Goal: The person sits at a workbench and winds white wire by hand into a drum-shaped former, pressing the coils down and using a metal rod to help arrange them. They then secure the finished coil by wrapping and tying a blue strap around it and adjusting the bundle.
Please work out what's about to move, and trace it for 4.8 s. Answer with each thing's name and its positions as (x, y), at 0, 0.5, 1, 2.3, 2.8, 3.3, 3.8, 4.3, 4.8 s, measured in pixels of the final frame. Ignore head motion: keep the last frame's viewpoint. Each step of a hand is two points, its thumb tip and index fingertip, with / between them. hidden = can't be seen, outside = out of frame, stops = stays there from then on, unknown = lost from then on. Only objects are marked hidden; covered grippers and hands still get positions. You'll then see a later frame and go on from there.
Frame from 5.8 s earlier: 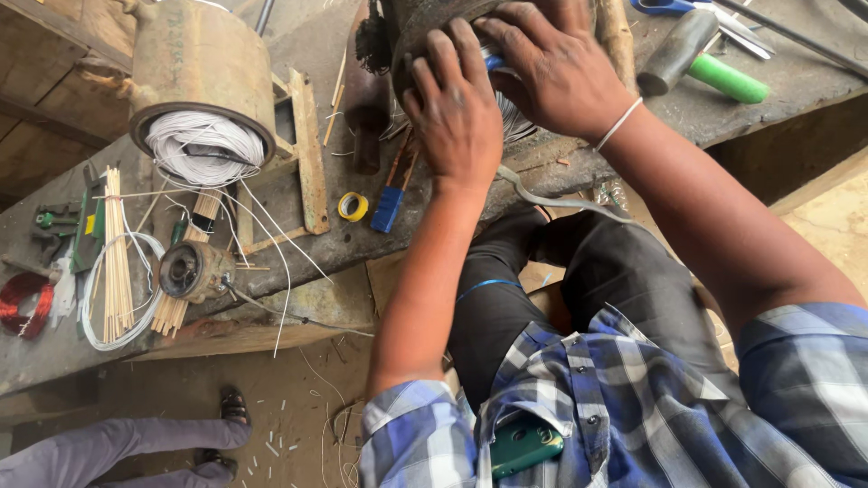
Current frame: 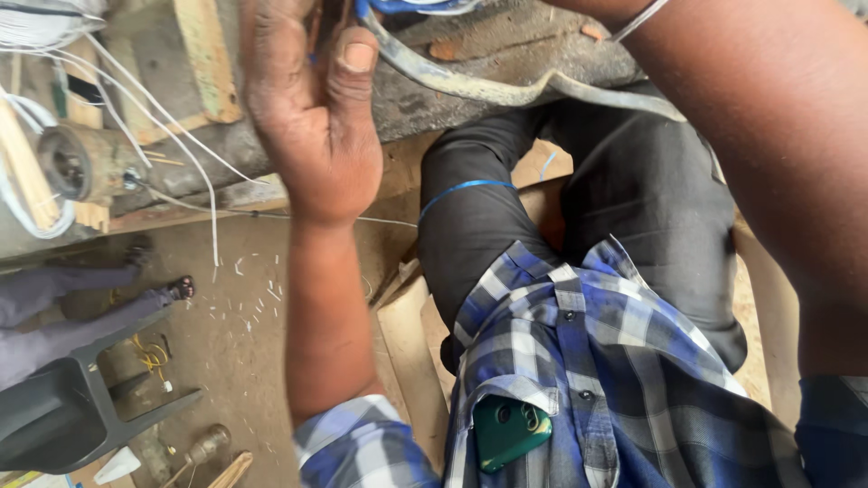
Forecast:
grey flat cable with blue-taped end: (427, 73) (436, 73) (503, 62) (596, 87) (558, 68) (520, 49) (481, 29) (455, 40) (449, 47)
thin blue strap: (464, 186) (464, 186) (464, 186) (464, 186) (464, 186) (577, 214) (720, 272) (712, 218) (707, 200)
left hand: (359, 30)/outside outside outside outside unknown

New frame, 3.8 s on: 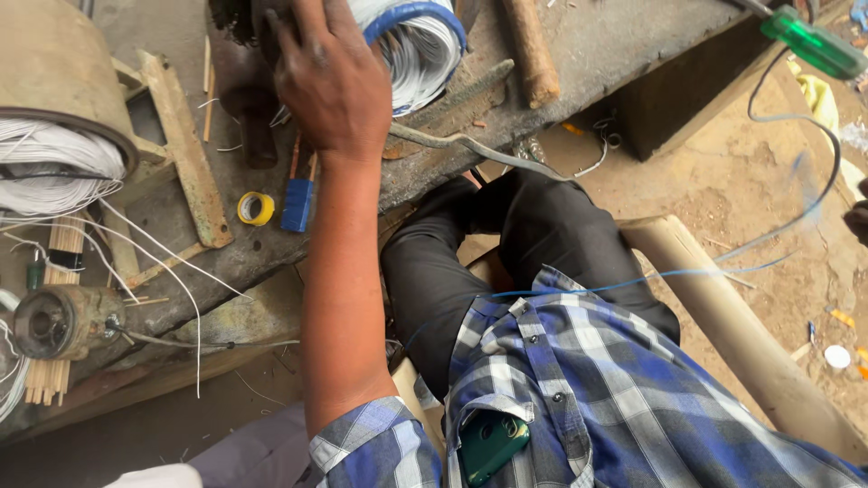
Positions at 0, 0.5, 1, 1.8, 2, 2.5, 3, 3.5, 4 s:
grey flat cable with blue-taped end: (414, 136) (399, 142) (399, 141) (414, 142) (420, 139) (435, 137) stops
thin blue strap: (637, 281) (612, 245) (603, 235) (609, 243) (604, 234) (504, 115) (437, 127) (445, 127) (444, 130)
left hand: (348, 27)/outside (329, 55)/(311, 11) (328, 49)/(311, 8) (350, 41)/outside (358, 34)/outside (384, 39)/outside (395, 43)/(333, 10) (401, 37)/(332, 9) (399, 43)/outside
right hand: (823, 171)/(805, 172) (669, 197)/(657, 220) (654, 190)/(637, 210) outside (856, 37)/(848, 14) outside outside outside (385, 14)/outside

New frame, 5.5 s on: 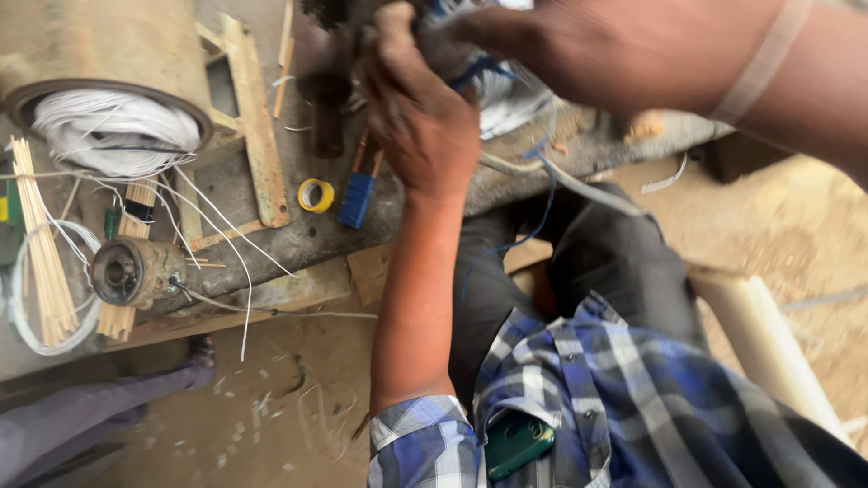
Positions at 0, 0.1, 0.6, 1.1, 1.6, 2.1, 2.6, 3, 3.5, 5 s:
grey flat cable with blue-taped end: (505, 165) (508, 166) (514, 166) (519, 164) (520, 162) (520, 161) (520, 161) (522, 162) (521, 166) (512, 167)
thin blue strap: (545, 169) (539, 139) (532, 149) (493, 130) (502, 127) (501, 126) (503, 126) (507, 122) (498, 164) (494, 134)
left hand: (459, 61)/(391, 14) (454, 50)/(400, 3) (444, 40)/outside (446, 35)/outside (458, 37)/outside (455, 33)/outside (455, 35)/outside (452, 38)/outside (443, 41)/outside (411, 66)/(370, 18)
right hand: (498, 50)/(453, 30) (544, 86)/(475, 48) (534, 80)/(507, 78) outside outside (498, 13)/outside (488, 3)/outside outside (456, 29)/(466, 8) (563, 83)/(559, 57)

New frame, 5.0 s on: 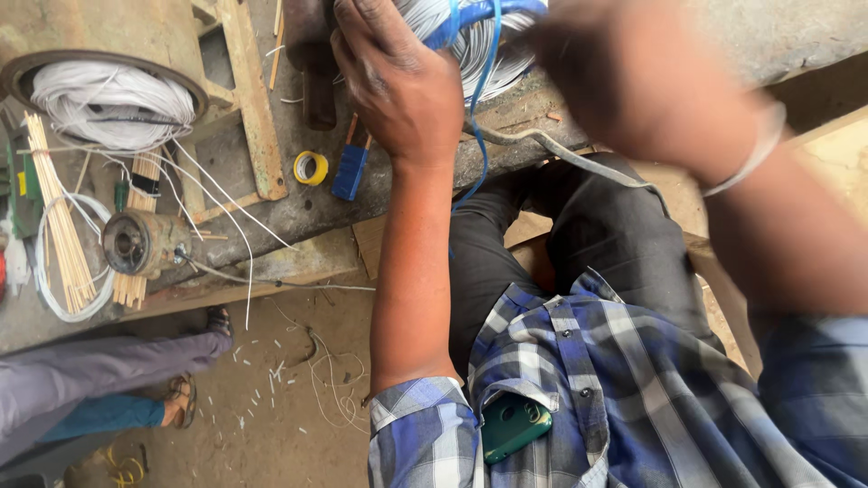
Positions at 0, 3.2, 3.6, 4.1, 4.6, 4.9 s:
grey flat cable with blue-taped end: (502, 137) (507, 175) (474, 167) (479, 166) (495, 169) (467, 18)
thin blue strap: (477, 102) outside (499, 53) (519, 55) (509, 57) (496, 125)
left hand: (398, 32)/outside outside (470, 10)/outside (474, 7)/outside outside outside
right hand: (547, 45)/(544, 17) (582, 17)/(571, 29) (534, 73)/(520, 87) (542, 69)/(548, 109) outside outside/(539, 35)

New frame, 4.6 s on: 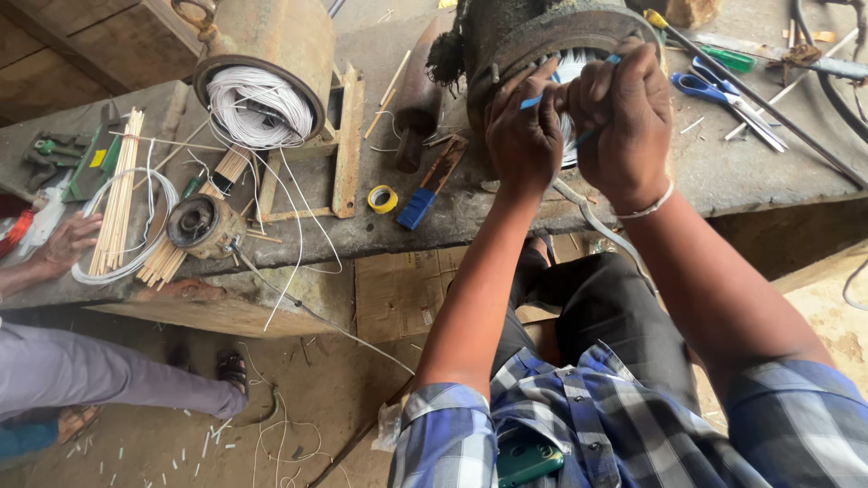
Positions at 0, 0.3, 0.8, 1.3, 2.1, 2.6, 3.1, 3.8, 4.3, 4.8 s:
grey flat cable with blue-taped end: (572, 197) (580, 94) (581, 202) stops
thin blue strap: (583, 138) (560, 185) (582, 218) (634, 219) (643, 166) (647, 172) (642, 173) (609, 176) (582, 179) (579, 182)
thick wooden stick: (660, 114) (660, 114) (660, 114) (660, 114) hidden hidden hidden (802, 144) (698, 259) (662, 255)
left hand: (550, 89)/(555, 79) (545, 80)/(550, 69) (570, 123)/(581, 108) (571, 166)/(579, 149) (596, 148)/(603, 137) (599, 147)/(605, 137) (597, 147)/(603, 139) (574, 147)/(577, 150) (558, 142)/(561, 152) (556, 143)/(557, 149)
right hand: (644, 54)/(610, 74) (640, 87)/(614, 122) (686, 143)/(641, 182) (669, 170)/(639, 182) (815, 151)/(846, 101) (755, 171)/(779, 105) (740, 170)/(758, 94) (800, 193)/(832, 118) (704, 256)/(681, 238) (674, 251)/(672, 206)

